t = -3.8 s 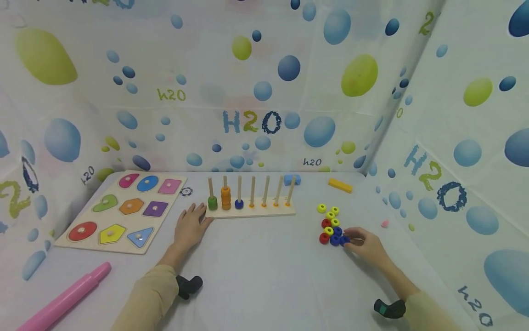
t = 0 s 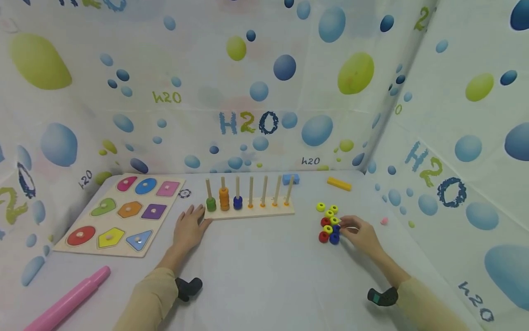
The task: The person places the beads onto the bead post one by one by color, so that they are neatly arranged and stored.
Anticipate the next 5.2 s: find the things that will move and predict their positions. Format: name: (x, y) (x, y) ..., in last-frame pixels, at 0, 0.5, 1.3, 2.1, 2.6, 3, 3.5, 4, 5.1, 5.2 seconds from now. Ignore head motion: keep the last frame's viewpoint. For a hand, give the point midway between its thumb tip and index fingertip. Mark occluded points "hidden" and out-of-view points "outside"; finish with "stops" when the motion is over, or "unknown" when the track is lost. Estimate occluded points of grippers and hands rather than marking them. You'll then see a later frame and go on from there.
blue bead: (336, 230) (337, 228) (299, 182) (240, 176) (238, 196) stops
blue bead: (334, 239) (334, 239) (334, 239) (334, 239) (334, 239) (334, 239) (334, 239) (332, 237) (287, 181) (277, 175)
right hand: (333, 225) (332, 225) (295, 179) (234, 172) (239, 170) (281, 173) (322, 202) (328, 233) (282, 179) (271, 173)

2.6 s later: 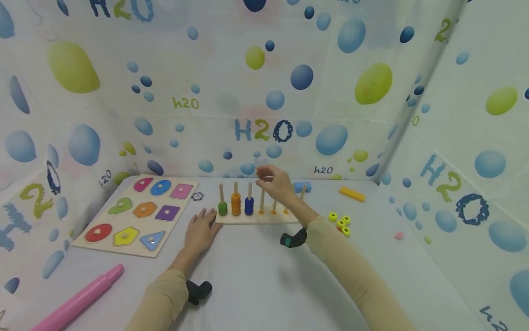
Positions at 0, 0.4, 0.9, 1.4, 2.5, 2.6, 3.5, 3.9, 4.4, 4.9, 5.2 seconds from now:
blue bead: (346, 250) (346, 250) (346, 250) (345, 248) (300, 189) (290, 181) (250, 186) (250, 196) stops
right hand: (252, 176) (294, 180) (335, 211) (340, 244) (295, 186) (284, 180) (245, 177) (260, 174) (313, 184) (342, 216) (342, 228)

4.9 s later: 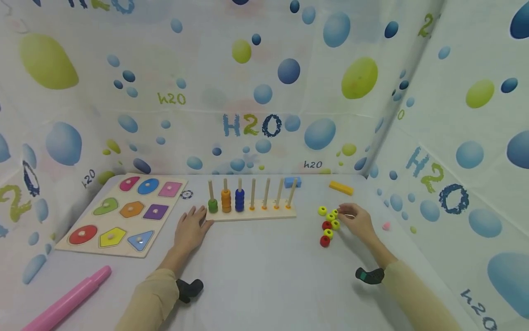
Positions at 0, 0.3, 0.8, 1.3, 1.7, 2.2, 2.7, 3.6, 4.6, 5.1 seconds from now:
yellow bead: (336, 224) (336, 224) (335, 224) (324, 196) (279, 174) (255, 176) (252, 209) stops
yellow bead: (335, 212) (335, 212) (335, 212) (335, 212) (335, 212) (335, 212) (335, 212) (335, 212) (337, 210) (316, 178)
right hand: (332, 210) (332, 222) (331, 222) (319, 193) (275, 172) (250, 174) (257, 169) (332, 196) (331, 207) (311, 176)

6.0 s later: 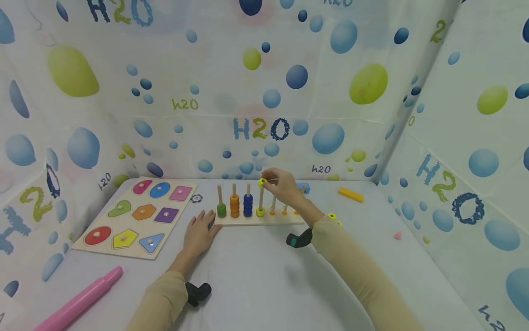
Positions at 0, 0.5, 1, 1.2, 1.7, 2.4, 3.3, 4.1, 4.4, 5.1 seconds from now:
yellow bead: (263, 182) (260, 205) stops
yellow bead: (331, 216) (331, 216) (331, 216) (331, 216) (329, 216) (327, 191) (262, 179) (261, 199) stops
right hand: (256, 179) (277, 173) (321, 184) (327, 198) (324, 213) (322, 189) (256, 176) (282, 167) (313, 174) (332, 215)

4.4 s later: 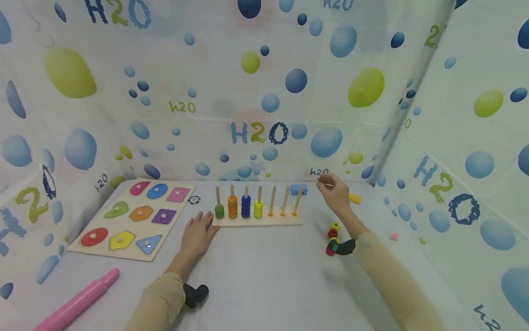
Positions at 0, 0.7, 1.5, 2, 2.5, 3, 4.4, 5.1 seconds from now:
yellow bead: (335, 226) (335, 226) (334, 203) (289, 175) (261, 183) (259, 200) stops
yellow bead: (334, 246) (334, 246) (334, 246) hidden hidden hidden (334, 240) (322, 198)
right hand: (312, 180) (332, 222) (327, 201) (283, 174) (255, 181) (269, 179) (329, 238) (316, 196)

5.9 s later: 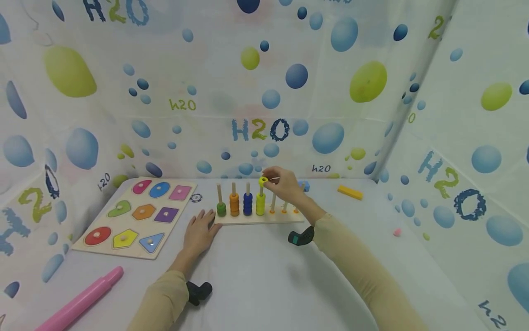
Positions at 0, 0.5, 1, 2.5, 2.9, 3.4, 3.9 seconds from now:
yellow bead: (263, 180) (261, 192) stops
red bead: (332, 228) (332, 228) (332, 228) (323, 190) (288, 175) (277, 179) (272, 210)
right hand: (256, 178) (258, 176) (302, 177) (314, 187) (279, 175) (268, 177) (282, 178)

